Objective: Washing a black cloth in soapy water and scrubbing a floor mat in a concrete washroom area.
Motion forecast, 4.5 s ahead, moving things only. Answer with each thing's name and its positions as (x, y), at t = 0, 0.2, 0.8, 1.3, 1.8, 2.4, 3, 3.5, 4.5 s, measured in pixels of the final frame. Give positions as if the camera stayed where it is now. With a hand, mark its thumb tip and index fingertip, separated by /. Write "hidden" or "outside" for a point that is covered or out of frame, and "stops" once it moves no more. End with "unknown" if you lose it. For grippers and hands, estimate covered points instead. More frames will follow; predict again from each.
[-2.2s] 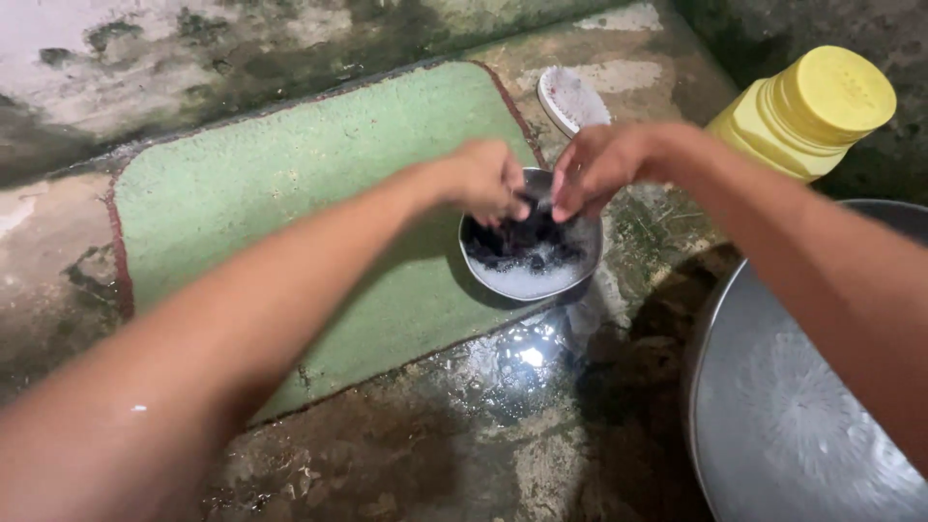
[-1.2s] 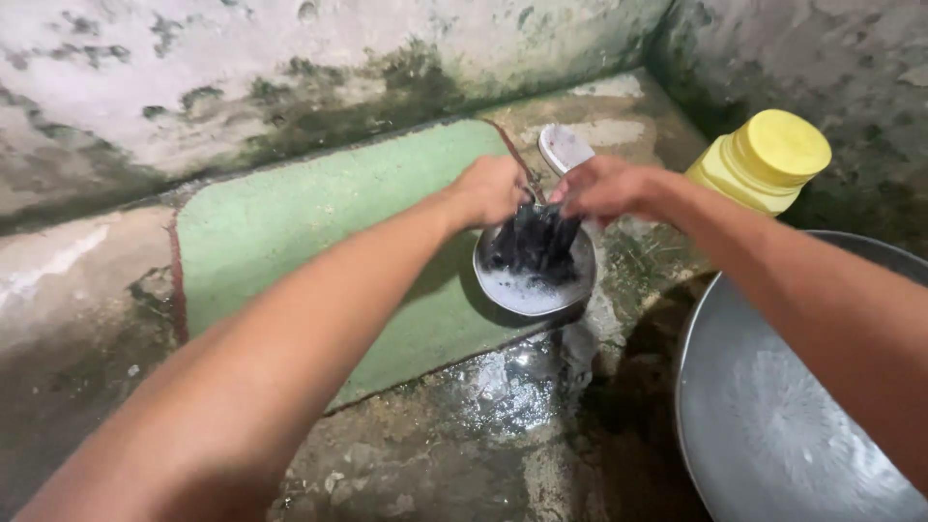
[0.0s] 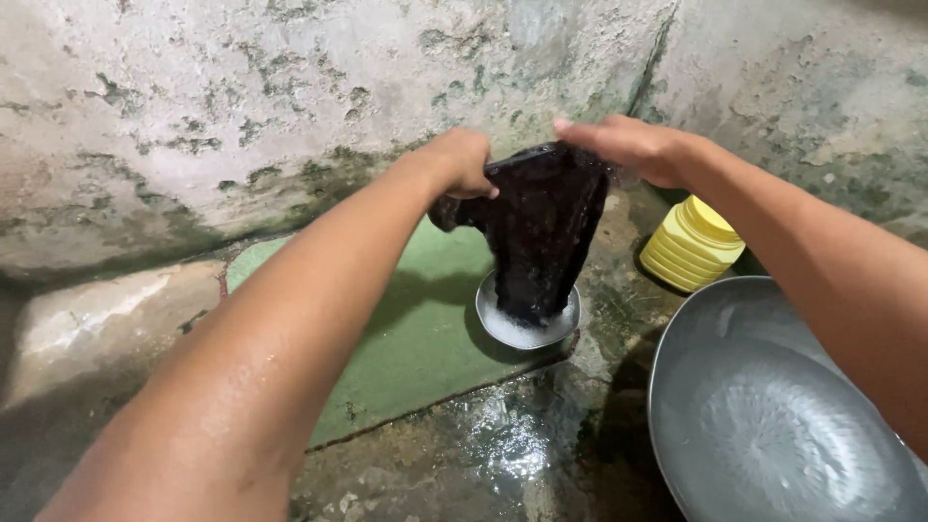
black cloth: (536, 229) (530, 231) (528, 216) (528, 215) (527, 194) (503, 203) (516, 231) (527, 204) (534, 213)
left hand: (493, 197)/(477, 172) (492, 184)/(468, 169) (463, 139)/(453, 137) (471, 117)/(463, 119) (457, 73)/(450, 83) (445, 93)/(422, 107) (537, 132)/(529, 133) (532, 102)/(530, 107) (529, 230)/(509, 172)
right hand: (575, 141)/(580, 150) (570, 177)/(590, 142) (597, 149)/(586, 146) (575, 144)/(582, 118) (583, 132)/(606, 125) (574, 111)/(577, 113) (540, 124)/(543, 135) (545, 193)/(520, 153) (518, 174)/(519, 170)

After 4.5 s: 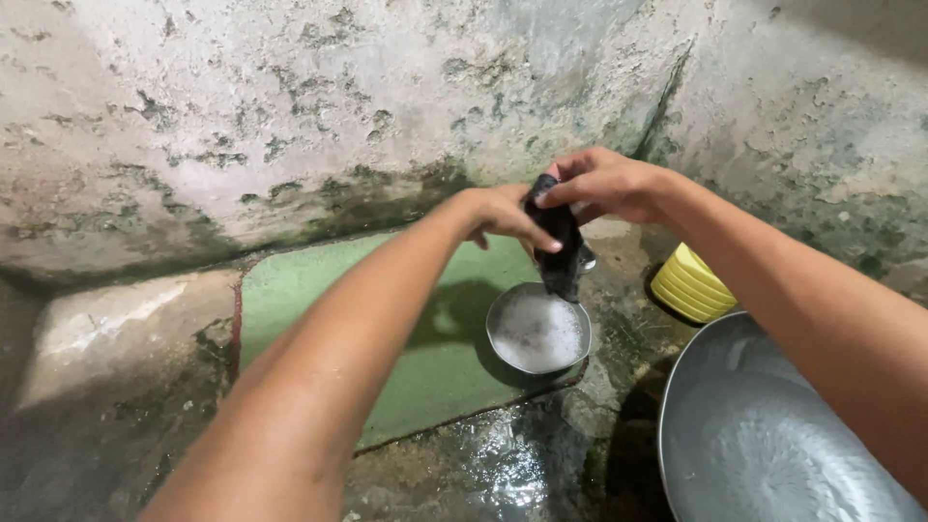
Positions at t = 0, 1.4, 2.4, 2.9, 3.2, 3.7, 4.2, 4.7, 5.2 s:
black cloth: (558, 239) (555, 325) (557, 312) (525, 322) (525, 322) (525, 322) (525, 322) (590, 304) (657, 285)
small metal bowl: (538, 331) (538, 331) (538, 331) (543, 327) (545, 325) (612, 295) (645, 308) (645, 319) (645, 319)
left hand: (552, 255)/(531, 195) (520, 318)/(526, 308) (550, 299)/(532, 304) (523, 294)/(505, 282) (507, 305)/(504, 298) (574, 274)/(570, 266) (615, 281)/(612, 275) (635, 316)/(649, 305) (657, 258)/(654, 259)
right hand: (543, 199)/(544, 196) (543, 326)/(534, 312) (558, 310)/(550, 301) (589, 297)/(592, 286) (587, 321)/(586, 319) (659, 308)/(655, 298) (691, 311)/(691, 315) (667, 301)/(672, 294) (649, 292)/(658, 280)

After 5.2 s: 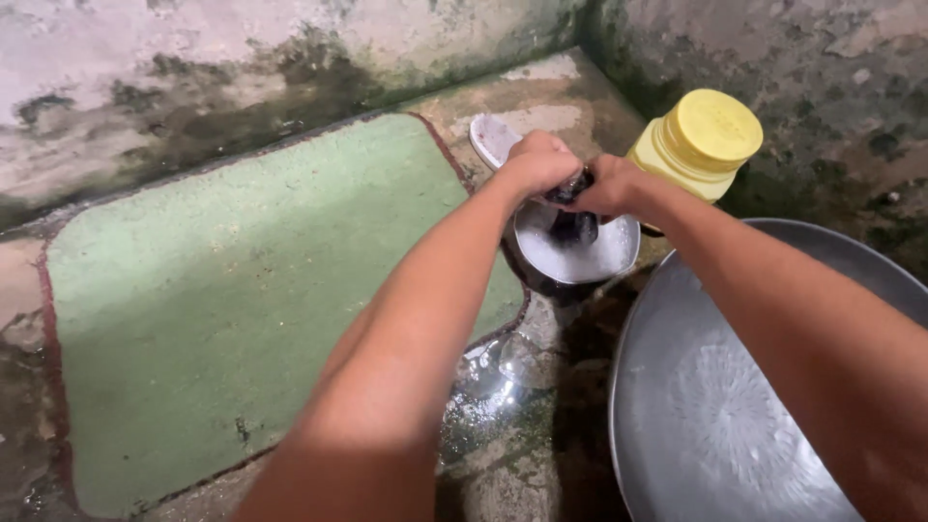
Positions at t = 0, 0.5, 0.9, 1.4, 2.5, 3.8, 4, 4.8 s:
black cloth: (571, 207) (528, 171) (460, 148) (317, 137) (148, 151) (47, 244) (35, 271) (42, 284)
left hand: (573, 168)/(571, 169) (489, 114)/(495, 127) (382, 87)/(394, 98) (237, 88)/(245, 99) (80, 128)/(105, 143) outside outside outside
right hand: (566, 214)/(581, 194) (524, 183)/(532, 183) (467, 157)/(475, 160) (342, 126)/(351, 132) (115, 151)/(114, 136) (29, 233)/outside (28, 265)/outside (16, 275)/outside

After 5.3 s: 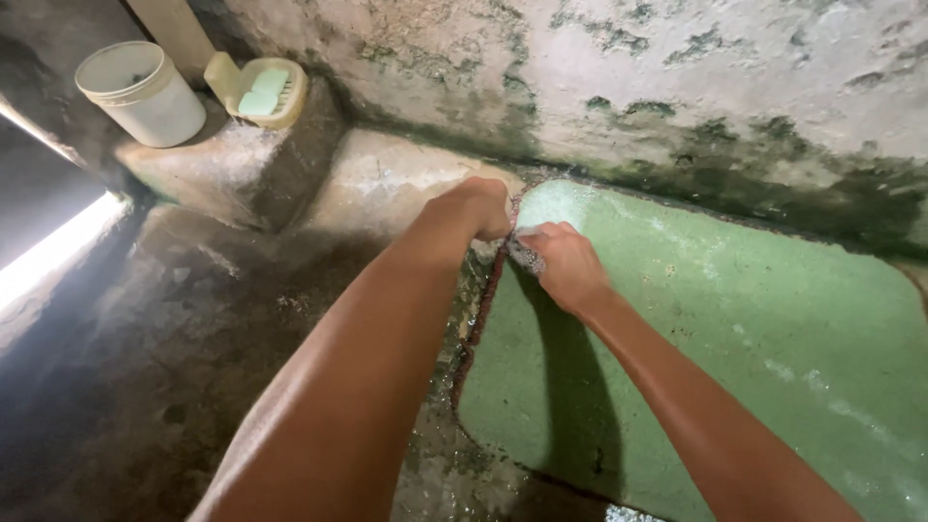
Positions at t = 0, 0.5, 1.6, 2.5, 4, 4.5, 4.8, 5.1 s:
black cloth: (526, 254) (534, 252) (515, 289) (498, 310) (536, 311) (513, 315) (513, 372) (506, 384)
left hand: (493, 223)/(496, 208) (510, 257)/(515, 237) (476, 271)/(482, 256) (465, 264)/(471, 248) (451, 244)/(452, 230) (453, 252)/(456, 237) (451, 247)/(451, 226) (442, 268)/(445, 244)
right hand: (553, 256)/(526, 241) (549, 249)/(531, 232) (532, 295)/(513, 272) (515, 309)/(499, 289) (565, 315)/(526, 298) (545, 324)/(506, 303) (547, 375)/(500, 355) (532, 387)/(492, 361)

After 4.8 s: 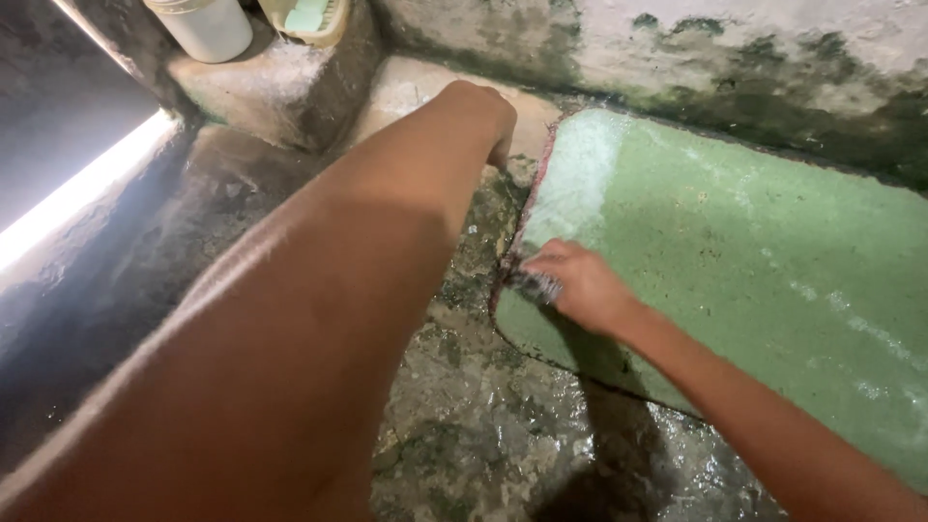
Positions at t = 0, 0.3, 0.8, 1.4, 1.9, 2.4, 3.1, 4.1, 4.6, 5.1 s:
black cloth: (538, 283) (532, 292) (528, 321) (529, 345) (546, 302) (567, 295) (510, 322) outside outside outside
left hand: (485, 164)/(486, 145) (476, 182)/(479, 162) (469, 287)/(529, 272) (471, 299)/(492, 286) (453, 289)/(466, 280) (462, 285)/(468, 279) (471, 282)/(481, 265) outside outside outside
right hand: (570, 287)/(527, 266) (556, 296)/(520, 270) (554, 323)/(522, 307) (519, 345)/(527, 325) (541, 308)/(546, 294) (553, 304)/(558, 288) (505, 324)/(511, 308) outside outside outside

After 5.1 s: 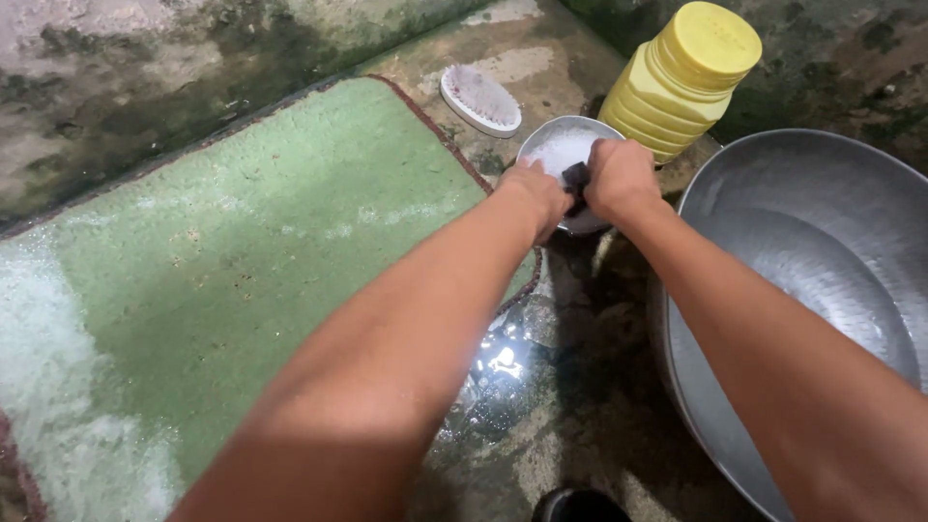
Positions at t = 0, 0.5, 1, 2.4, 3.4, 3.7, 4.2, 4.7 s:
black cloth: (577, 183) (568, 174) (568, 186) (617, 132) (578, 138) (474, 177) (197, 411) outside
left hand: (532, 231)/(563, 206) (544, 202)/(547, 202) (534, 193)/(535, 184) (511, 194)/(531, 178) (453, 200)/(468, 185) (383, 223)/(393, 207) (149, 335)/(167, 319) (10, 482)/(38, 457)
right hand: (594, 184)/(597, 173) (572, 193)/(568, 168) (566, 209)/(569, 187) (628, 105)/(622, 107) (582, 109)/(559, 123) (460, 146)/(441, 163) (130, 424)/(181, 403) outside

